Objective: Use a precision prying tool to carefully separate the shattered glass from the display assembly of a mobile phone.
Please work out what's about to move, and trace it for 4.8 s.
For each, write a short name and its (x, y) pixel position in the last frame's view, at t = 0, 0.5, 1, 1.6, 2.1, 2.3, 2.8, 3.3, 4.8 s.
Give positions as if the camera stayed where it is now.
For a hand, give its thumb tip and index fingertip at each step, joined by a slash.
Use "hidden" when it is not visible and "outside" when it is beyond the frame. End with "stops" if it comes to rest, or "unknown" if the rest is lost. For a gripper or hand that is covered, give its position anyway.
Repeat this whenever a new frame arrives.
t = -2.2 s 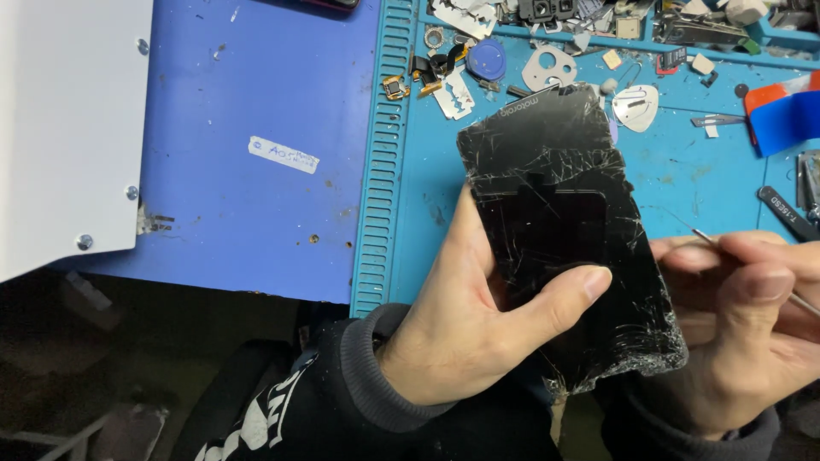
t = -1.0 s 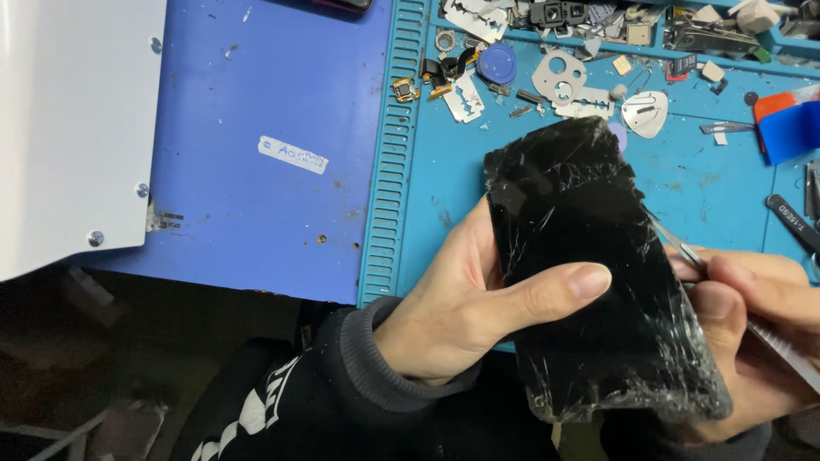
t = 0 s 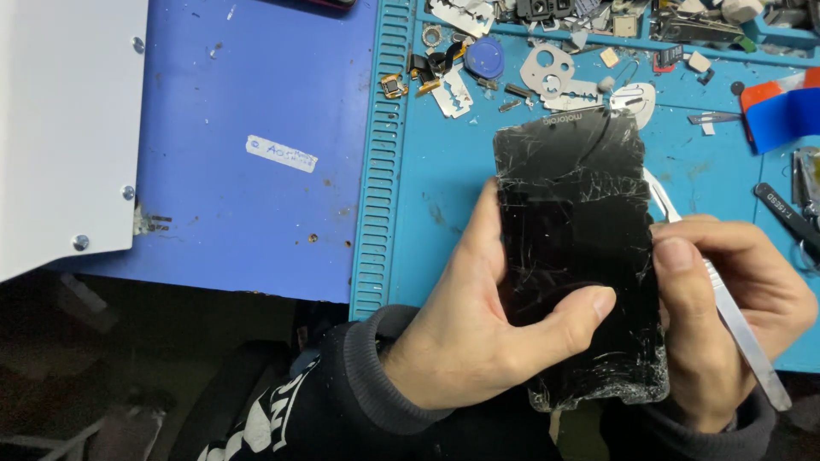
shattered black phone display: (578, 256) (573, 254) (568, 243) (565, 244) (568, 241) (567, 240) (575, 250) (567, 244) (568, 235)
metal scalpel: (715, 284) (747, 264) (752, 282) (723, 286) (718, 293) (750, 292) (728, 286) (767, 276) (737, 298)
left hand: (595, 308)/(583, 171) (583, 297)/(572, 182) (576, 277)/(558, 162) (576, 279)/(554, 167) (580, 279)/(555, 170) (585, 284)/(553, 164) (594, 299)/(570, 164) (585, 288)/(563, 165) (600, 295)/(564, 188)
right hand: (668, 252)/(670, 239) (690, 256)/(721, 217) (742, 281)/(734, 251) (686, 266)/(681, 248) (662, 246)/(670, 232) (703, 248)/(710, 233) (681, 249)/(684, 230) (784, 281)/(755, 236) (709, 262)/(728, 261)

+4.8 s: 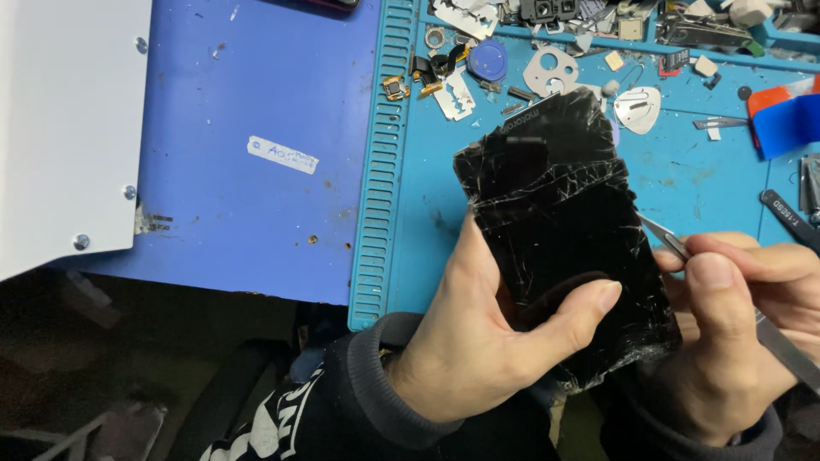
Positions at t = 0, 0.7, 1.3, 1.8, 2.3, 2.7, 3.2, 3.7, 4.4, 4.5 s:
shattered black phone display: (568, 239) (585, 252) (594, 274) (574, 261) (578, 262) (597, 266) (566, 271) (570, 271) (549, 252) (544, 253)
metal scalpel: (741, 305) (759, 296) (752, 292) (767, 291) (729, 300) (732, 301) (722, 287) (758, 273) (731, 309) (719, 312)
left hand: (599, 301)/(564, 192) (614, 317)/(599, 230) (618, 331)/(630, 223) (590, 308)/(586, 211) (596, 315)/(590, 205) (608, 329)/(597, 227) (573, 311)/(577, 209) (578, 318)/(582, 204) (570, 300)/(560, 195) (566, 296)/(549, 188)
right hand: (712, 268)/(732, 267) (713, 260)/(749, 264) (709, 254)/(757, 264) (741, 252)/(753, 250) (678, 264)/(659, 236) (671, 248)/(667, 253) (654, 238)/(666, 236) (715, 235)/(753, 185) (702, 284)/(728, 271) (685, 288)/(709, 275)

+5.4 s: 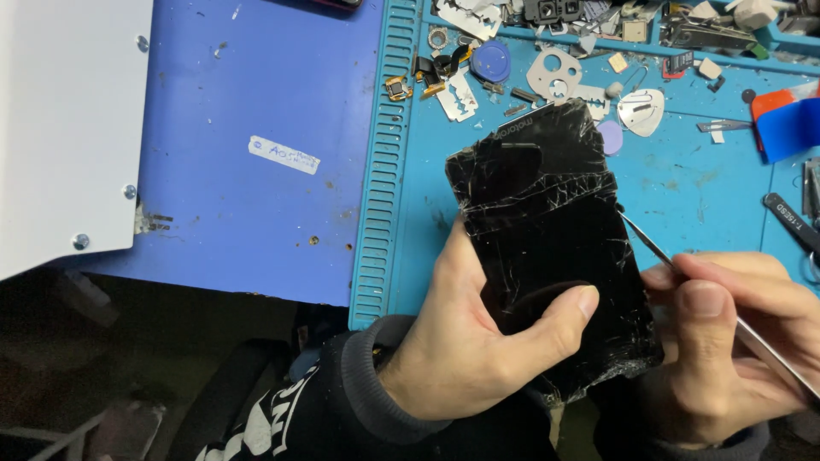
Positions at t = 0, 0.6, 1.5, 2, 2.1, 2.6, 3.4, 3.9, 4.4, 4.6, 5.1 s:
metal scalpel: (726, 311) (721, 320) (734, 312) (728, 301) (728, 302) (727, 307) (729, 300) (723, 311) (713, 302) (725, 304) (754, 285)
left hand: (580, 305)/(563, 214) (573, 296)/(549, 179) (579, 301)/(554, 185) (575, 297)/(551, 180) (575, 297)/(551, 176) (577, 299)/(556, 187) (583, 302)/(557, 192) (576, 301)/(556, 180) (572, 302)/(558, 195) (577, 310)/(557, 190) (573, 306)/(565, 192)
right hand: (700, 278)/(709, 273) (665, 278)/(696, 276) (706, 282)/(713, 267) (682, 267)/(692, 259) (681, 267)/(693, 262) (678, 273)/(701, 270) (686, 274)/(706, 268) (666, 283)/(701, 276) (657, 272)/(688, 268) (672, 270)/(703, 259) (730, 276)/(741, 247)

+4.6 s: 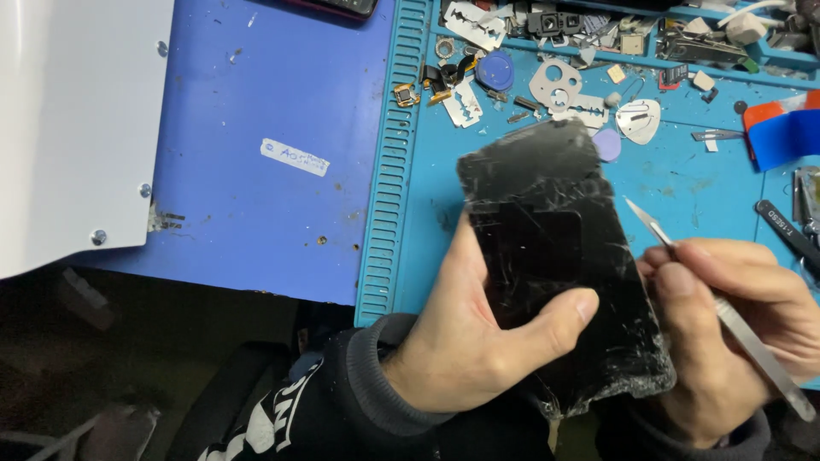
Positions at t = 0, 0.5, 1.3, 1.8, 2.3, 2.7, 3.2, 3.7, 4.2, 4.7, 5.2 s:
shattered black phone display: (562, 266) (565, 259) (580, 264) (591, 268) (589, 269) (588, 265) (586, 269) (590, 269) (586, 264) (580, 261) (509, 350)
metal scalpel: (720, 306) (748, 288) (760, 245) (763, 256) (757, 259) (758, 261) (755, 260) (773, 263) (773, 273) (750, 267) (664, 362)
left hand: (579, 307)/(560, 192) (576, 304)/(568, 194) (586, 311)/(590, 199) (599, 316)/(606, 214) (598, 315)/(602, 204) (599, 309)/(605, 206) (599, 316)/(609, 204) (598, 314)/(611, 202) (599, 307)/(597, 197) (595, 306)/(587, 188) (519, 383)/(516, 283)
right hand: (670, 273)/(699, 262) (725, 279)/(735, 251) (751, 230)/(772, 218) (738, 238)/(763, 234) (728, 241)/(764, 231) (731, 241)/(766, 234) (728, 242)/(759, 236) (748, 244)/(775, 233) (758, 262)/(778, 247) (710, 238)/(751, 242) (600, 340)/(622, 343)

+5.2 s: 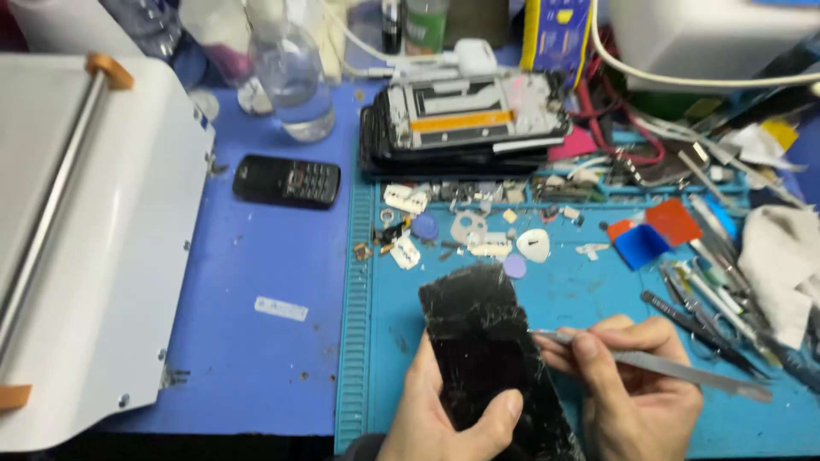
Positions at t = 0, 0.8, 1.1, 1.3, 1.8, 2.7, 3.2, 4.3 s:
shattered black phone display: (491, 371) (486, 378) (488, 371) (497, 328) (505, 296) (513, 320) (494, 289) (466, 358)
metal scalpel: (651, 364) (643, 387) (652, 388) (677, 328) (693, 305) (693, 312) (700, 291) (636, 371)
left hand: (503, 403)/(492, 303) (491, 414)/(491, 327) (495, 408)/(501, 326) (507, 347)/(503, 267) (512, 331)/(514, 232) (514, 358)/(533, 236) (506, 330)/(491, 202) (476, 393)/(461, 289)
right hand: (588, 347)/(610, 348) (566, 361)/(592, 365) (573, 358)/(599, 363) (584, 299)/(630, 301) (610, 266)/(672, 270) (614, 265)/(684, 276) (650, 257)/(689, 253) (607, 362)/(627, 362)

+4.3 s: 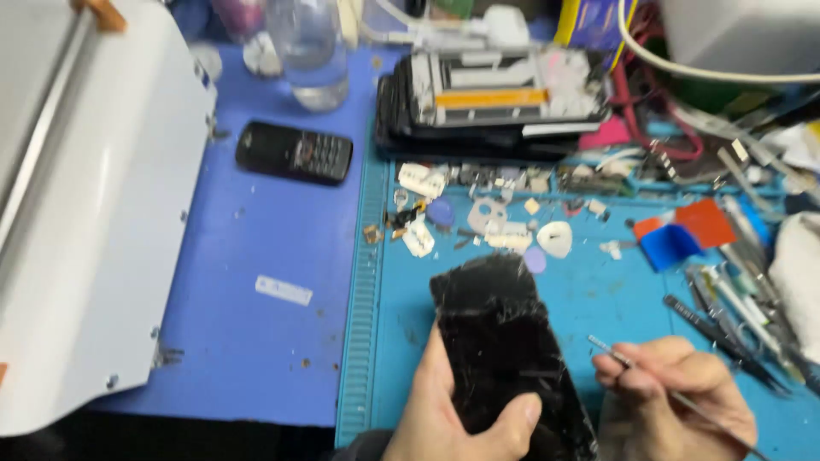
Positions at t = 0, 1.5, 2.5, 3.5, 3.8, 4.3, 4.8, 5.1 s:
shattered black phone display: (507, 369) (521, 299) (540, 284) (537, 290) (542, 289) stops
metal scalpel: (671, 392) (722, 321) (722, 317) (716, 315) (720, 315) (728, 318) (721, 318) (718, 319)
left hand: (518, 406)/(505, 295) (534, 328)/(520, 220) (555, 333)/(538, 207) (553, 340)/(539, 199) (559, 343)/(546, 207) (558, 336)/(549, 210) stops
right hand: (640, 380)/(661, 381) (670, 288)/(720, 285) (695, 291)/(719, 281) (689, 290)/(717, 287) (693, 288)/(721, 287) (709, 284)/(732, 282) (689, 284)/(717, 286) (684, 283)/(712, 283)

